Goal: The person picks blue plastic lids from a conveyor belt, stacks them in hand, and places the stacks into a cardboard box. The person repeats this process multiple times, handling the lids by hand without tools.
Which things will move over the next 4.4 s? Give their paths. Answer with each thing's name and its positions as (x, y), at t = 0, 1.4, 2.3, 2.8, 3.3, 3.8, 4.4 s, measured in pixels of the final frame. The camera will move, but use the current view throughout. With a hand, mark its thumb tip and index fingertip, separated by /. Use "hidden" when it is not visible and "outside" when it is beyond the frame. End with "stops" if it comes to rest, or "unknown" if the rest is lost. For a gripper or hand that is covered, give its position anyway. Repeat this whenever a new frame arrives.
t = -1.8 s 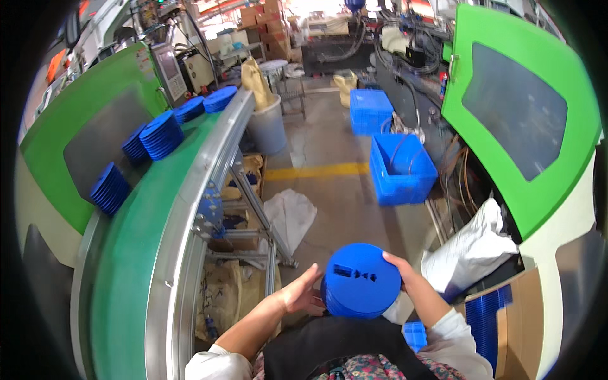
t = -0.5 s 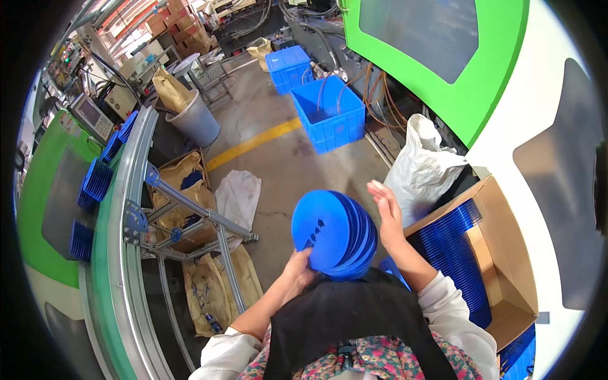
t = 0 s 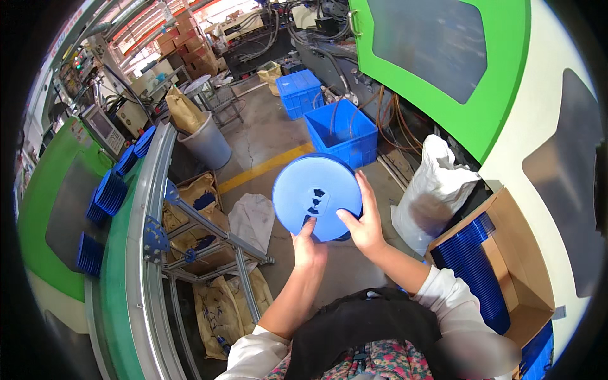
stack of blue plastic lids: (317, 198) (249, 247) (231, 261) (230, 254) (232, 254) (235, 248) (241, 245)
left hand: (314, 219)/(298, 207) (249, 233)/(220, 212) (229, 248)/(222, 228) (232, 250)/(229, 230) (234, 247)/(231, 229) (240, 245)/(237, 228) (248, 240)/(247, 225)
right hand: (338, 217)/(357, 182) (297, 223)/(322, 175) (281, 261)/(297, 211) (284, 262)/(290, 213) (284, 240)/(297, 197) (290, 231)/(306, 190) (319, 214)/(322, 182)

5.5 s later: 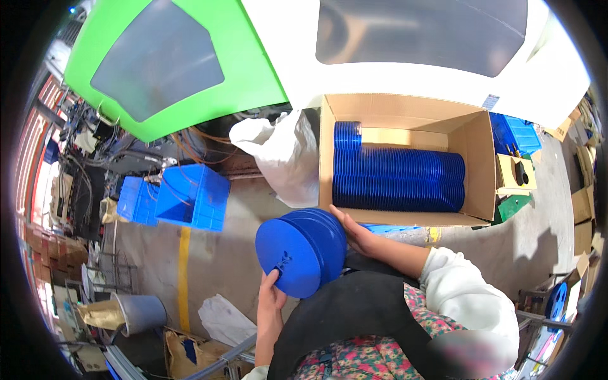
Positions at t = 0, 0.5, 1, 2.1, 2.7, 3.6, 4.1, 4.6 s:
stack of blue plastic lids: (300, 251) (367, 184) (389, 149) (372, 135) stops
left hand: (275, 270)/(275, 253) (320, 185)/(341, 181) (370, 163)/(385, 158) (338, 189)/(348, 192) (247, 308)/(252, 294) unknown
right hand: (336, 214)/(325, 210) (408, 179)/(400, 158) (385, 120)/(393, 127) (396, 178)/(397, 173) (254, 264)/(241, 255) unknown

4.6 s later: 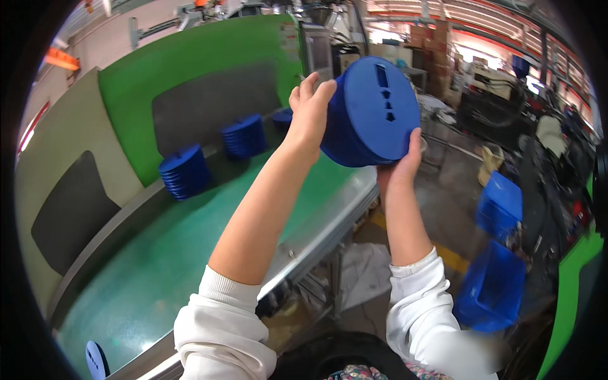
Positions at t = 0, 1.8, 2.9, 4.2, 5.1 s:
stack of blue plastic lids: (369, 112) outside outside outside outside
left hand: (325, 84)/(310, 81) outside outside outside outside

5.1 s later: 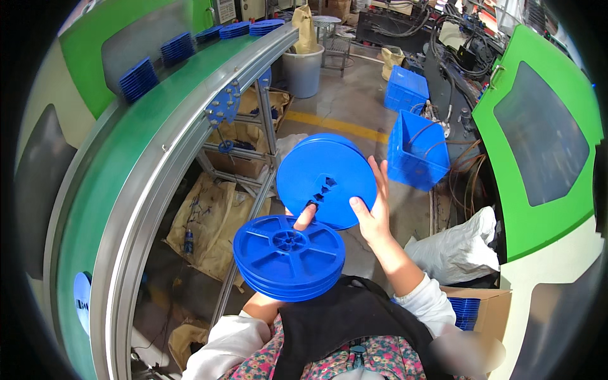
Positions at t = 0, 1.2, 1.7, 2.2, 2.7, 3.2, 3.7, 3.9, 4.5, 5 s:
stack of blue plastic lids: (309, 217) (304, 205) (301, 204) (299, 202) (303, 202) (333, 197) (416, 247) (426, 285) (437, 338) (448, 365)
left hand: (312, 220)/(312, 199) (300, 205)/(302, 186) (305, 203)/(307, 185) (303, 202)/(302, 188) (302, 204)/(304, 194) (334, 197)/(339, 193) (420, 238)/(426, 237) (424, 271)/(428, 270) (429, 321)/(437, 308) (446, 335)/(443, 345)
right hand: (347, 199)/(365, 165) (348, 195)/(380, 163) (346, 201)/(372, 170) (341, 215)/(371, 183) (332, 240)/(356, 209) (345, 251)/(352, 235) (481, 281)/(479, 266) (459, 311)/(458, 297) (429, 362)/(436, 350) outside

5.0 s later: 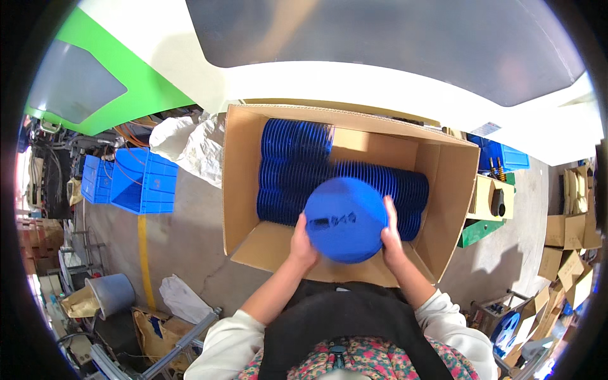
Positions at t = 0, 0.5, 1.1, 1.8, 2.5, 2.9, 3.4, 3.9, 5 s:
stack of blue plastic lids: (346, 219) (359, 166) (350, 168) (343, 149) stops
left hand: (300, 213)/(319, 205) (332, 183)/(349, 178) (321, 185)/(343, 183) (276, 234)/(287, 228) (228, 338)/(236, 326) (195, 368)/(195, 356) outside unknown
right hand: (382, 229)/(386, 198) (348, 132)/(364, 132) (330, 128)/(346, 132) (360, 231)/(360, 217) (282, 209)/(284, 187) (172, 266)/(162, 252) outside unknown

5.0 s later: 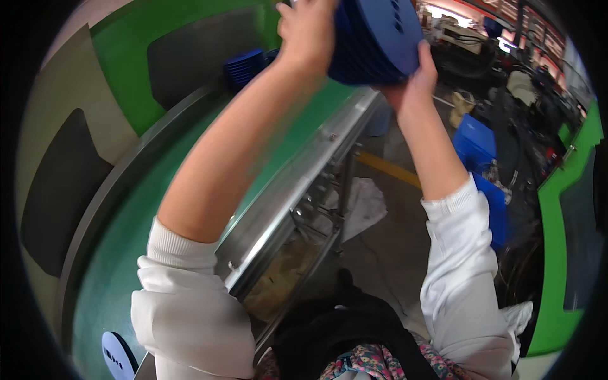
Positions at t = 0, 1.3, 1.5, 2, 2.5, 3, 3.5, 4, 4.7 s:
stack of blue plastic lids: (374, 38) outside outside outside (439, 346) (437, 359) (414, 372) (405, 371) (390, 369)
left hand: (327, 1)/outside outside outside outside/(390, 375) (421, 359)/(407, 322) (438, 379)/(445, 356) outside/(439, 354) (409, 374)/(400, 339) (397, 372)/(415, 349)
right hand: (425, 38)/(395, 32) outside outside outside/(459, 370) (442, 371)/(481, 359) (461, 374)/(500, 355) (458, 374)/(498, 359) outside/(495, 366) outside

